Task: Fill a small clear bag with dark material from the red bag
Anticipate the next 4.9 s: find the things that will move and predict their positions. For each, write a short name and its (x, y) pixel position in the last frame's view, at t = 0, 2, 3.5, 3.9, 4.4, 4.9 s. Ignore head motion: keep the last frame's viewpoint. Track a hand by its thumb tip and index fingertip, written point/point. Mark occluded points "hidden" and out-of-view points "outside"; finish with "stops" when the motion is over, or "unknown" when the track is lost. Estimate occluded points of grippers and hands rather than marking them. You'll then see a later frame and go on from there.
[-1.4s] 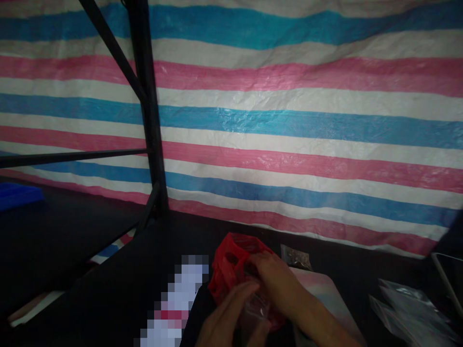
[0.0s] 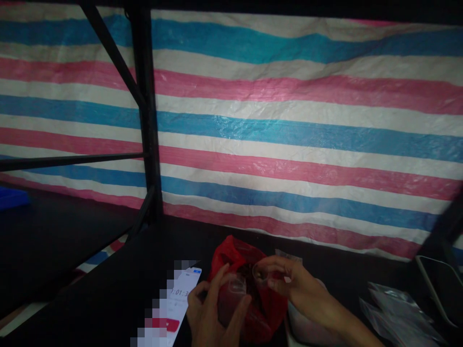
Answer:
small clear zip bag: (233, 297) hidden (237, 305) (243, 305) (245, 310) (244, 309)
small clear plastic scoop cup: (261, 274) (249, 283) (254, 274) (252, 283) (256, 294) (255, 297)
right hand: (263, 284)/(254, 272) (263, 286)/(245, 279) (259, 282)/(249, 269) (264, 288)/(242, 278) (262, 309)/(248, 298) (250, 305)/(249, 290)

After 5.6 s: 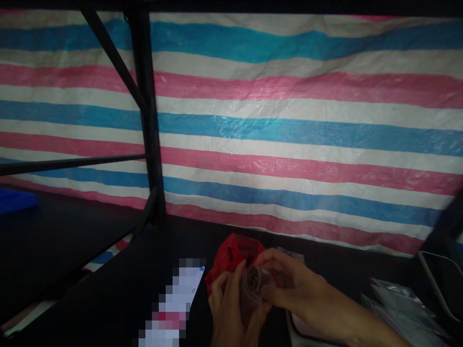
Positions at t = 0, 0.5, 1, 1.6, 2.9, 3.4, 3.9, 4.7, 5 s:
small clear zip bag: (250, 301) (252, 301) (253, 304) (255, 306) hidden hidden (322, 327) hidden hidden
small clear plastic scoop cup: (257, 280) (261, 282) (254, 294) (263, 286) (353, 287) (360, 289) (360, 289) (360, 289) (352, 289)
right hand: (259, 297)/(255, 272) (260, 296)/(246, 281) (265, 305)/(237, 303) (267, 303)/(242, 302) (356, 293)/(352, 284) (353, 312)/(345, 299) (332, 291)/(333, 312) (370, 286)/(366, 277) (351, 291)/(352, 284)

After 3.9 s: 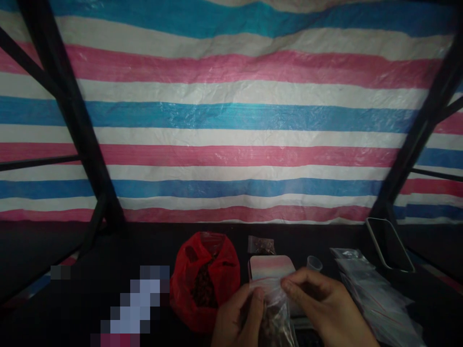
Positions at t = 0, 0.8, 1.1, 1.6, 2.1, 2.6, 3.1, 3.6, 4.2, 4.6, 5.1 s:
small clear zip bag: (272, 312) hidden hidden (188, 290) (166, 286) (160, 282) (185, 289) (194, 288) (195, 301) (179, 301) (173, 297)
small clear plastic scoop cup: (314, 264) (314, 264) (312, 264) hidden hidden hidden (207, 261) (190, 281) (214, 264) (220, 270) (214, 274)
right hand: (281, 275)/(285, 294) (323, 259)/(322, 251) (311, 266)/(314, 258) (206, 290)/(198, 287) (218, 257)/(209, 257) (206, 282)/(192, 283) (207, 269)/(200, 260) (205, 280)/(177, 278) (215, 263)/(205, 267) (229, 279)/(216, 280) (226, 276)/(211, 279)

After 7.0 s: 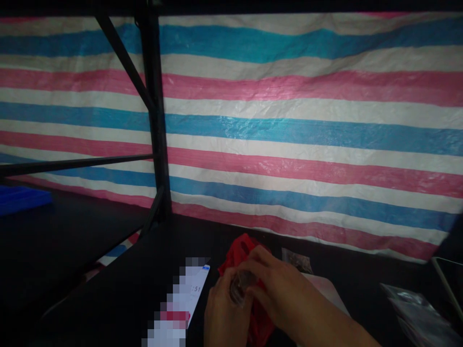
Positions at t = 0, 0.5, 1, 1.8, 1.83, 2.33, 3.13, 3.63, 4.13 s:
small clear zip bag: (237, 291) (233, 288) (236, 282) (250, 281) (251, 281) (253, 282) (248, 284) (248, 274) (284, 291)
small clear plastic scoop cup: (246, 279) (255, 266) (259, 269) (264, 274) (265, 275) (267, 274) (266, 274) hidden hidden
left hand: (248, 281)/(247, 279) (245, 275)/(241, 276) (237, 281)/(231, 263) (243, 283)/(249, 272) (244, 283)/(250, 273) (241, 282)/(246, 267) (242, 282)/(242, 261) (249, 276)/(237, 256) (273, 286)/(255, 263)
right hand: (251, 287)/(235, 280) (258, 274)/(246, 264) (258, 285)/(247, 282) (274, 281)/(262, 273) (274, 281)/(262, 273) (274, 276)/(259, 266) (275, 277)/(260, 264) (266, 286)/(259, 280) (292, 268)/(286, 277)

